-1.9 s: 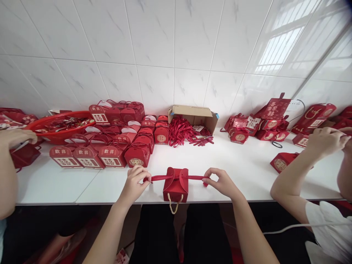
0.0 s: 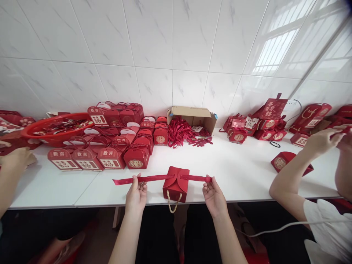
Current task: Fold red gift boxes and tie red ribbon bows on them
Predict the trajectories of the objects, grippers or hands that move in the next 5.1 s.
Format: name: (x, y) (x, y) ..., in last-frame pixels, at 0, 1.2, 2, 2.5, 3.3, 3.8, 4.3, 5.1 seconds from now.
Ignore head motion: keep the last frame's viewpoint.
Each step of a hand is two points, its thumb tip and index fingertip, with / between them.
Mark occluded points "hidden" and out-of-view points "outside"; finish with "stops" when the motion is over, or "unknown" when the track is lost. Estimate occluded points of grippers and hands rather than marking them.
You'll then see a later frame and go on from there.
red gift box with gold rope handle: (176, 184) (180, 190) (180, 190) (180, 190) (180, 190) (180, 190) (181, 188) (184, 189)
red satin ribbon: (173, 177) (180, 179) (179, 181) (179, 175) (183, 158) (181, 179) (181, 179) (184, 180)
left hand: (136, 176)/(141, 174) (168, 140)/(164, 135) (167, 131)/(168, 135) (186, 149)/(178, 133) (164, 153)/(159, 141) (155, 170)/(155, 169) (178, 177)/(172, 184) (169, 172)/(166, 185)
right hand: (212, 177)/(208, 176) (201, 140)/(199, 144) (203, 131)/(201, 144) (185, 151)/(177, 146) (209, 158)/(202, 154) (213, 176)/(213, 170) (190, 181)/(196, 189) (200, 179)/(201, 189)

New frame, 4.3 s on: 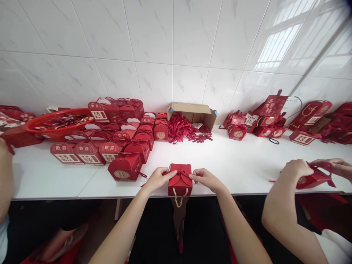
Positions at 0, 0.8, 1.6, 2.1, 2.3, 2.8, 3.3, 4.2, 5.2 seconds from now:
red satin ribbon: (180, 173) (183, 174) (188, 171) (182, 172) (181, 172) (180, 175) (178, 170) stops
left hand: (177, 171)/(172, 178) (169, 166)/(166, 179) (183, 166)/(182, 157) (174, 167)/(172, 164) (176, 168)/(171, 170) (173, 170)/(170, 175) (182, 159)/(183, 162) (177, 172)/(176, 173) (177, 174)/(179, 173)
right hand: (189, 175)/(195, 182) (199, 172)/(200, 182) (194, 171)/(190, 170) (186, 169)/(182, 171) (186, 170)/(181, 173) (185, 173)/(183, 177) (181, 174)/(177, 175) (182, 171)/(179, 170) (181, 170)/(178, 177)

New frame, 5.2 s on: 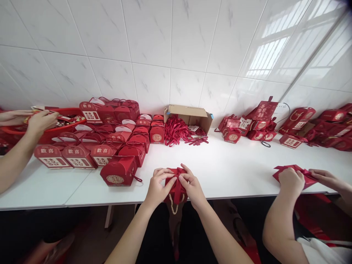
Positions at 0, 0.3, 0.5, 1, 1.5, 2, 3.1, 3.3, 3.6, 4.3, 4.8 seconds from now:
left hand: (175, 178)/(176, 177) (170, 178)/(173, 177) (170, 178)/(172, 177) (170, 178)/(174, 177) (170, 179)/(174, 177) (170, 174)/(177, 171) (174, 176)/(169, 182) (176, 176)/(174, 181) (177, 178)/(172, 183) (177, 178)/(162, 180) (178, 180)/(164, 182)
right hand: (179, 175)/(175, 182) (182, 177)/(180, 168) (182, 175)/(180, 177) (174, 171)/(174, 172) (184, 179)/(171, 183) (181, 185)/(169, 190) (184, 179)/(173, 185) (184, 176)/(181, 176) (184, 175)/(185, 175) (186, 173)/(192, 173) (188, 173)/(195, 175)

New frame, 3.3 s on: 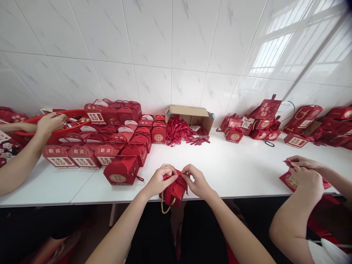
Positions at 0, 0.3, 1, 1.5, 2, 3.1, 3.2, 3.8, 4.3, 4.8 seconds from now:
red gift box with gold rope handle: (174, 188) (174, 188) (175, 189) (175, 190) (175, 186) (254, 151) stops
red satin ribbon: (177, 178) (178, 178) (180, 178) (181, 179) (175, 179) (260, 147) stops
red gift box with red rope handle: (121, 170) (121, 170) (121, 170) (121, 170) (121, 170) (154, 176) stops
red satin ribbon: hidden hidden hidden hidden hidden hidden (179, 141) (179, 149) (184, 172) (185, 175)
left hand: (177, 175)/(175, 180) (177, 177)/(173, 182) (177, 178)/(162, 179) (178, 179)/(164, 181) (136, 174)/(112, 168) (153, 189)/(138, 173) stops
right hand: (185, 175)/(181, 175) (185, 174)/(185, 174) (186, 173)/(192, 173) (189, 172)/(195, 175) (176, 205)/(196, 170) (183, 147)/(181, 140) (179, 147)/(177, 143) (181, 164)/(180, 156) (201, 205)/(201, 186) (197, 201)/(192, 194)

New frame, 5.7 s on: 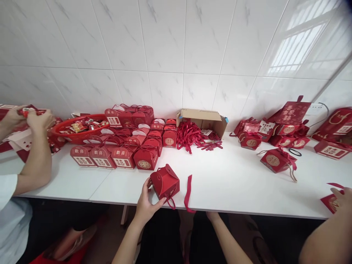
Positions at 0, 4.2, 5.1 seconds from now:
red gift box with red rope handle: (165, 183) (173, 186) (182, 190)
red satin ribbon: hidden (188, 215) (204, 210)
left hand: (163, 196)/(150, 177) (165, 199)/(160, 175) (175, 183)/(179, 182)

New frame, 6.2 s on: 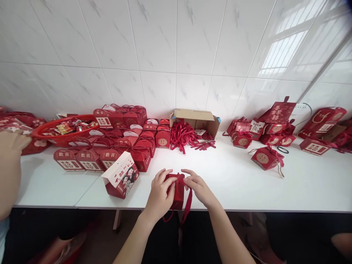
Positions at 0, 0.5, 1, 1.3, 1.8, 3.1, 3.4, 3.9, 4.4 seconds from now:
red satin ribbon: (189, 199) (182, 201) (194, 174) (171, 180) (165, 183) (177, 183) (178, 182) (177, 184) (178, 185)
left hand: (172, 184)/(178, 181) (170, 178)/(175, 180) (163, 189)/(161, 183) (156, 186)/(154, 182) (157, 183)/(157, 180) (164, 179)/(159, 188) (162, 177)/(156, 186) (163, 179)/(153, 185) (166, 184)/(156, 188)
right hand: (183, 178)/(186, 191) (186, 170)/(184, 163) (225, 162)/(217, 162) (172, 179)/(170, 182) (167, 180)/(165, 180) (192, 183)/(190, 187) (192, 177)/(192, 185) (190, 184)/(193, 187) (190, 181)/(201, 186)

